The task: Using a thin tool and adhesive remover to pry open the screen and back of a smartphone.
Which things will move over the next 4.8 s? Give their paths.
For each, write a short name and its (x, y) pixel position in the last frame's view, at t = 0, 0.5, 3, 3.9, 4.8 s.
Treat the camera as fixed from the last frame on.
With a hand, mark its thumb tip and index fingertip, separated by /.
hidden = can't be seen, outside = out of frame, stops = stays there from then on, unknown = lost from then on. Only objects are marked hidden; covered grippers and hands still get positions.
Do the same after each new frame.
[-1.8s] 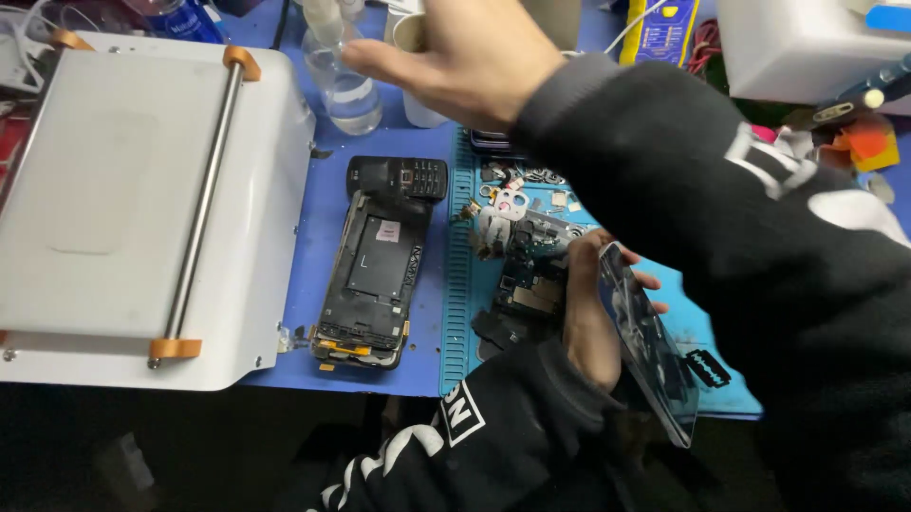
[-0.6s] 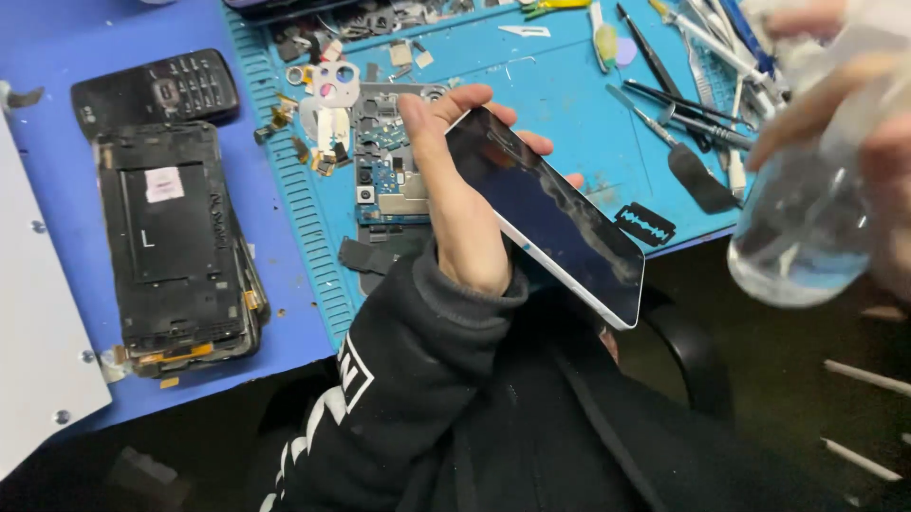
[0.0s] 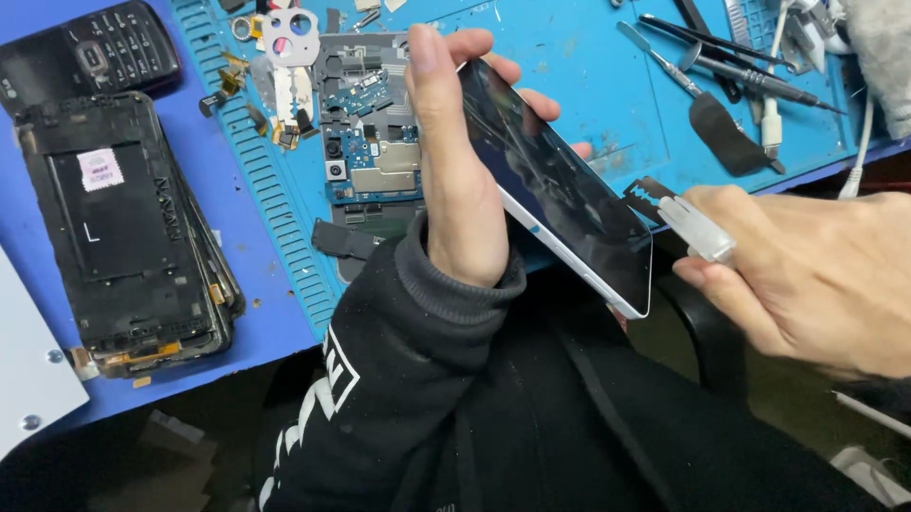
white-framed smartphone: (555, 188) (553, 181) (553, 179) (519, 142) (530, 134)
clear spray bottle: (705, 236) (704, 231) outside stops
double-edge razor blade: (649, 198) (649, 198) (649, 198) (638, 145) hidden
left hand: (406, 61)/(487, 43) (408, 37)/(486, 30) (500, 52)/(492, 34) (314, 84)/(457, 23) (399, 92)/(479, 28)

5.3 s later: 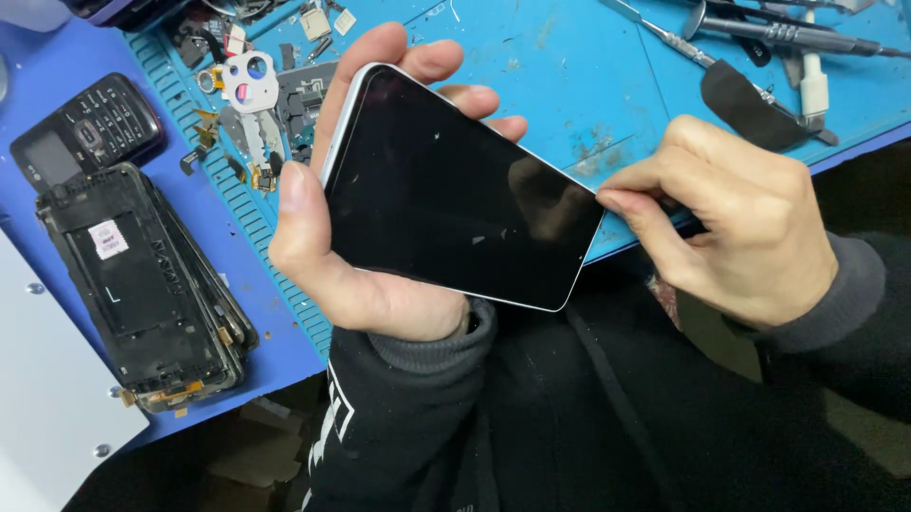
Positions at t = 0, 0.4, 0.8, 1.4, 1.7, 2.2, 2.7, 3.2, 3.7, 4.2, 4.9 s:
white-framed smartphone: (455, 191) (454, 196) (459, 204) (446, 201) (426, 199) (415, 194) (410, 197) (406, 199) (415, 199) (419, 198) (434, 214)
double-edge razor blade: hidden hidden hidden (569, 111) (400, 47) (383, 40) (387, 49) (386, 51) (398, 46) (404, 59) (415, 81)
left hand: (293, 188)/(395, 77) (293, 195)/(399, 74) (301, 197)/(408, 78) (240, 202)/(410, 57) (240, 182)/(399, 46) (259, 183)/(404, 42) (261, 184)/(407, 53) (259, 192)/(399, 58) (250, 194)/(409, 51) (249, 188)/(416, 54) (252, 204)/(430, 78)
right hand: (616, 201)/(625, 183) (612, 199)/(618, 190) (620, 209)/(629, 197) (595, 99)/(590, 75) (448, 32)/(443, 9) (416, 34)/(420, 16) (425, 36)/(425, 20) (438, 61)/(435, 37) (457, 59)/(457, 49) (446, 59)/(444, 41) (450, 77)/(452, 57)

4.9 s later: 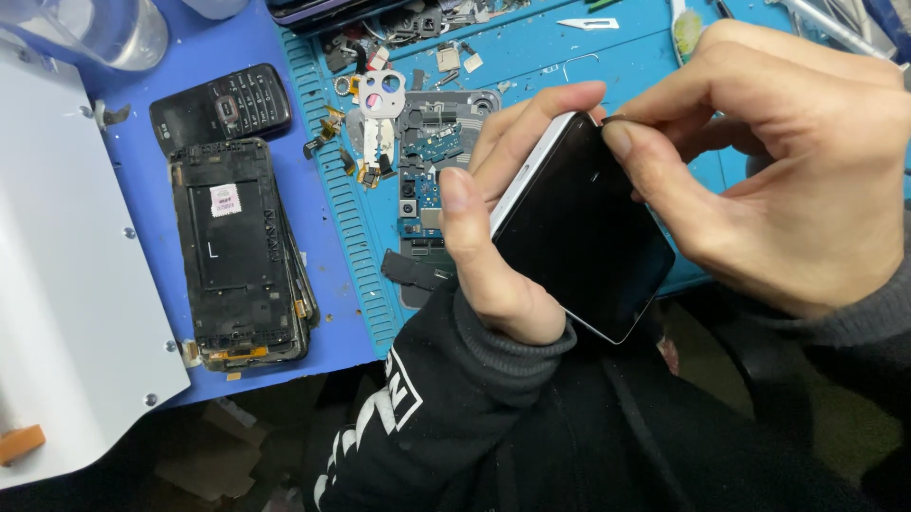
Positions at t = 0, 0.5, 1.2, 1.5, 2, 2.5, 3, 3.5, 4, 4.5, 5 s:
white-framed smartphone: (581, 228) (573, 221) (582, 217) (587, 216) (571, 214) (573, 212) (573, 210) (576, 204) (570, 205) (568, 203) (548, 196)
double-edge razor blade: (604, 121) (609, 119) (631, 140) (638, 142) (634, 162) (641, 179) (651, 197) (662, 204) (657, 210) (660, 226) (663, 224)
left hand: (448, 188)/(587, 122) (460, 200)/(575, 116) (471, 210)/(588, 114) (469, 208)/(590, 121) (442, 202)/(574, 127) (441, 205)/(578, 128) (448, 206)/(574, 129) (425, 203)/(567, 127) (425, 200)/(565, 127) (417, 192)/(560, 123) (370, 174)/(513, 96)
right hand: (619, 124)/(632, 110) (631, 122)/(635, 111) (643, 150)/(645, 133) (645, 147)/(648, 139) (645, 169)/(647, 156) (659, 185)/(661, 176) (669, 210)/(668, 197) (670, 221)/(677, 209) (668, 228)/(674, 214) (671, 243)/(677, 230) (670, 237)/(679, 225)

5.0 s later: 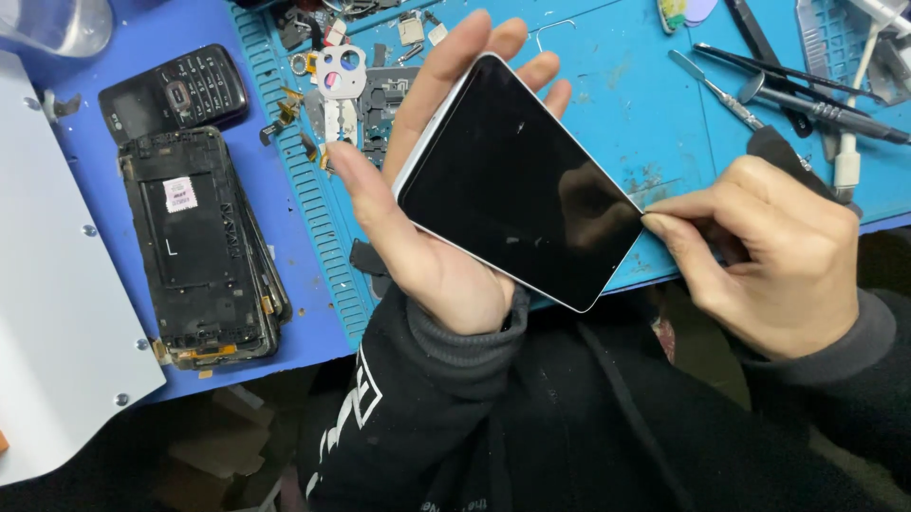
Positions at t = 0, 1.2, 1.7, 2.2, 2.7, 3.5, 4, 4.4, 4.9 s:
white-framed smartphone: (518, 185) (523, 198) (529, 202) (523, 209) (522, 207) (531, 204) (529, 185) (530, 172) (529, 166)
double-edge razor blade: (643, 213) (625, 199) (631, 204) (639, 148) (647, 90) stops
thin black plastic pry sheet: (780, 154) (780, 154) (780, 154) (780, 154) (780, 154) (860, 191) (669, 191) (712, 196) (704, 192)
left hand: (319, 169)/(475, 71) (380, 157)/(497, 104) (372, 159)/(498, 100) (367, 165)/(505, 98) (368, 167)/(502, 104) (370, 153)/(494, 91) (356, 155)/(474, 77) (363, 148)/(481, 80) (368, 151)/(486, 84)
right hand: (661, 219)/(670, 206) (645, 200)/(653, 201) (646, 205)/(658, 201) (768, 133)/(791, 93) (798, 91)/(796, 62) (846, 186)/(876, 155) (679, 211)/(666, 180) (666, 202)/(682, 180) (657, 201)/(672, 181)

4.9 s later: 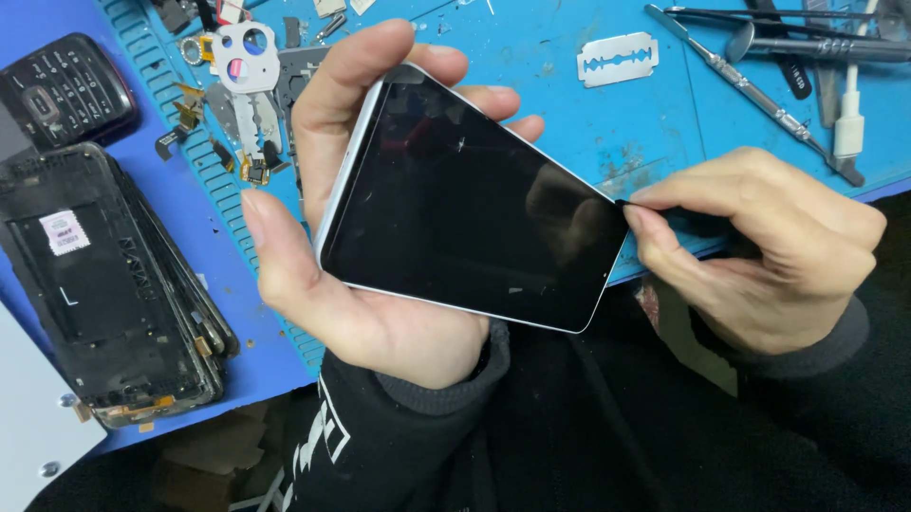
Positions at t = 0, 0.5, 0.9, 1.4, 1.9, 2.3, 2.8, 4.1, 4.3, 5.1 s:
white-framed smartphone: (467, 208) hidden hidden hidden (466, 202) (463, 209) (469, 210) (491, 217) (476, 214) (453, 215)
thin black plastic pry sheet: (683, 222) (681, 226) (686, 231) (620, 204) (614, 202) (714, 241) (628, 211) (615, 206) (613, 207) (638, 241)
right hand: (631, 211)/(646, 189) (630, 204)/(647, 188) (627, 213)/(644, 196) (626, 216)/(633, 194) (627, 213)/(633, 195) (657, 206)/(663, 189) (637, 223)/(644, 208) (636, 215)/(635, 201) (630, 213)/(631, 202) (613, 201)/(615, 186)

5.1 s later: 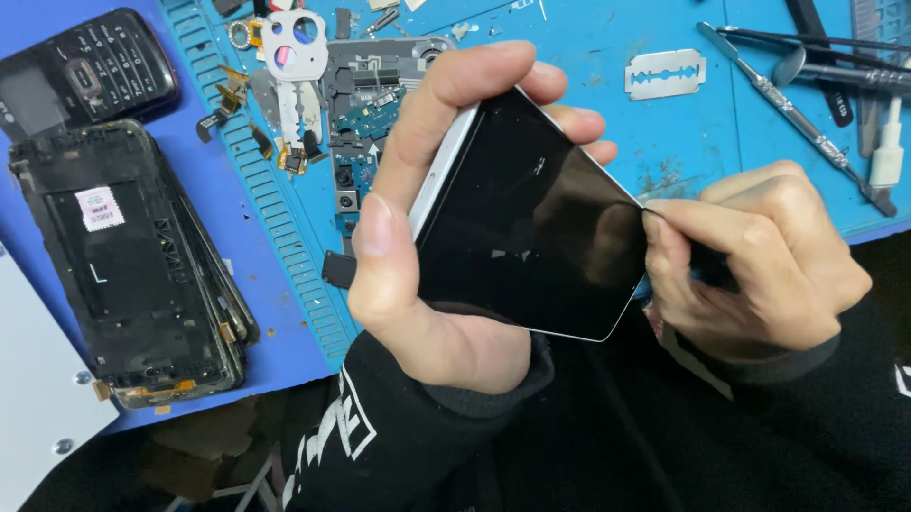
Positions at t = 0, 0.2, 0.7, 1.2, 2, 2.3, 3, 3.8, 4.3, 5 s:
white-framed smartphone: (521, 222) (523, 224) (516, 230) (530, 253) (539, 284) (538, 279) (553, 270) (544, 227) stops
thin black plastic pry sheet: (703, 262) (701, 260) (690, 248) (692, 248) (689, 223) (696, 209) (712, 260) (707, 281) (733, 289) (713, 286)
left hand: (381, 223)/(509, 129) (387, 228)/(512, 132) (392, 234)/(522, 130) (413, 264)/(549, 149) (438, 298)/(562, 141) (444, 296)/(564, 136) (435, 277)/(563, 131) (386, 242)/(489, 110) stops
right hand: (658, 215)/(666, 200) (654, 209)/(658, 193) (643, 198)/(652, 191) (654, 195)/(655, 185) (670, 185)/(666, 175) (655, 179)/(663, 178) (663, 198)/(676, 193) (679, 230)/(682, 230) (702, 237)/(708, 230) (679, 236)/(687, 229)

